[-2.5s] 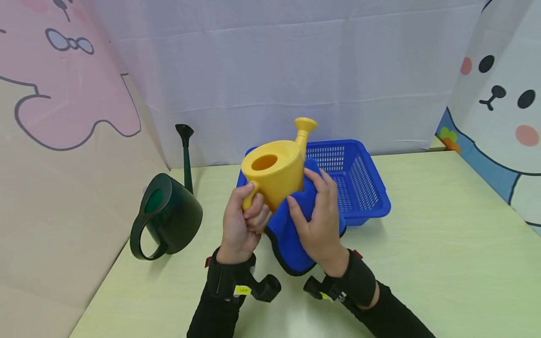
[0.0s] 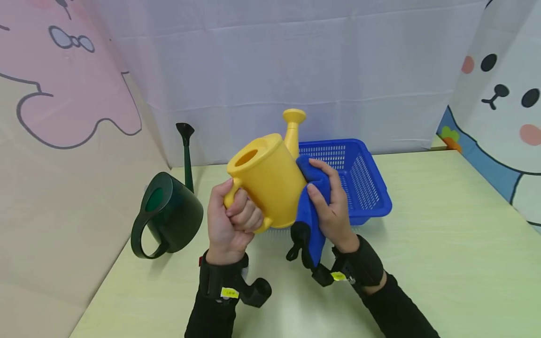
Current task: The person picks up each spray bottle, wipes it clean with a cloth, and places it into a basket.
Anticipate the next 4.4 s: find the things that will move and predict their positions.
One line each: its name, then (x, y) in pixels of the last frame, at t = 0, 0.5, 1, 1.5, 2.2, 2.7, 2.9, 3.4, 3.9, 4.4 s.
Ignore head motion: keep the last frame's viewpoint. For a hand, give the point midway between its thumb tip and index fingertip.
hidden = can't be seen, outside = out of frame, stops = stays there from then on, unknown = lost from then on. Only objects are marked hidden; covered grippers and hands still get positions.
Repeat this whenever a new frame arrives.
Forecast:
small yellow watering can: (268, 179) (267, 175) (266, 174) (268, 180) (269, 170) (273, 175) (279, 179) (281, 177) (269, 173) (274, 172)
blue cloth with black trim: (310, 210) (298, 214) (300, 211) (310, 213) (310, 202) (299, 219) (316, 215) (307, 219) (298, 215) (301, 216)
left hand: (231, 197) (233, 195) (233, 195) (229, 199) (242, 195) (246, 198) (251, 201) (256, 203) (242, 198) (248, 198)
right hand: (310, 174) (291, 196) (285, 200) (312, 177) (276, 206) (303, 184) (320, 170) (312, 181) (298, 196) (295, 184)

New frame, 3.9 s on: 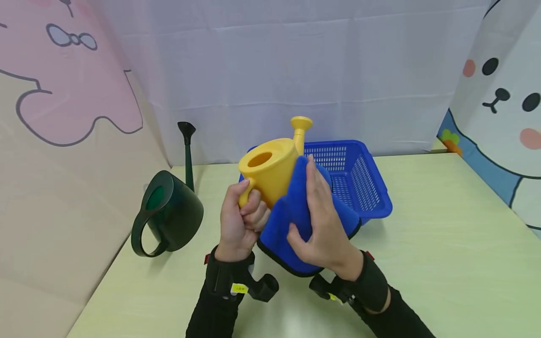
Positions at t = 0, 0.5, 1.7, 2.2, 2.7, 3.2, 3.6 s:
small yellow watering can: (271, 172) (276, 170) (286, 173) (293, 182) (295, 177) (293, 184) (286, 176)
blue cloth with black trim: (300, 214) (303, 215) (307, 215) (323, 208) (316, 210) (329, 205) (319, 200)
left hand: (244, 196) (249, 196) (264, 200) (271, 204) (283, 200) (269, 204) (266, 195)
right hand: (300, 195) (297, 182) (310, 181) (334, 164) (316, 180) (332, 160) (328, 160)

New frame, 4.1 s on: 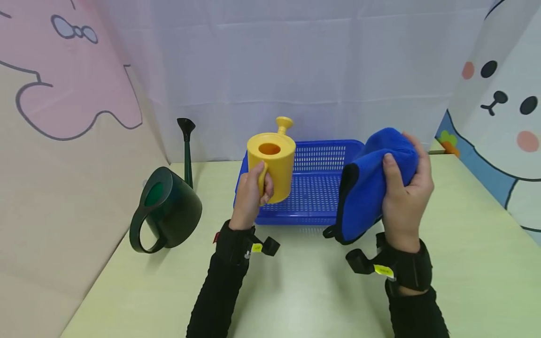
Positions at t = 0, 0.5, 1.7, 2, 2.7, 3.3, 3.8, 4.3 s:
small yellow watering can: (272, 164) (269, 171) (269, 183) stops
dark green watering can: (171, 207) (171, 207) (171, 207) (171, 207) (171, 207) (170, 206) (170, 206) (177, 178)
blue cloth with black trim: (372, 183) (367, 183) (364, 183) (364, 183) (365, 183) (362, 184) (369, 185) (383, 182)
left hand: (264, 177) (268, 173) (268, 192) (268, 200) (235, 191) (140, 221) (145, 217) (148, 197)
right hand: (395, 144) (390, 149) (387, 148) (387, 146) (386, 145) (382, 146) (391, 146) (411, 145)

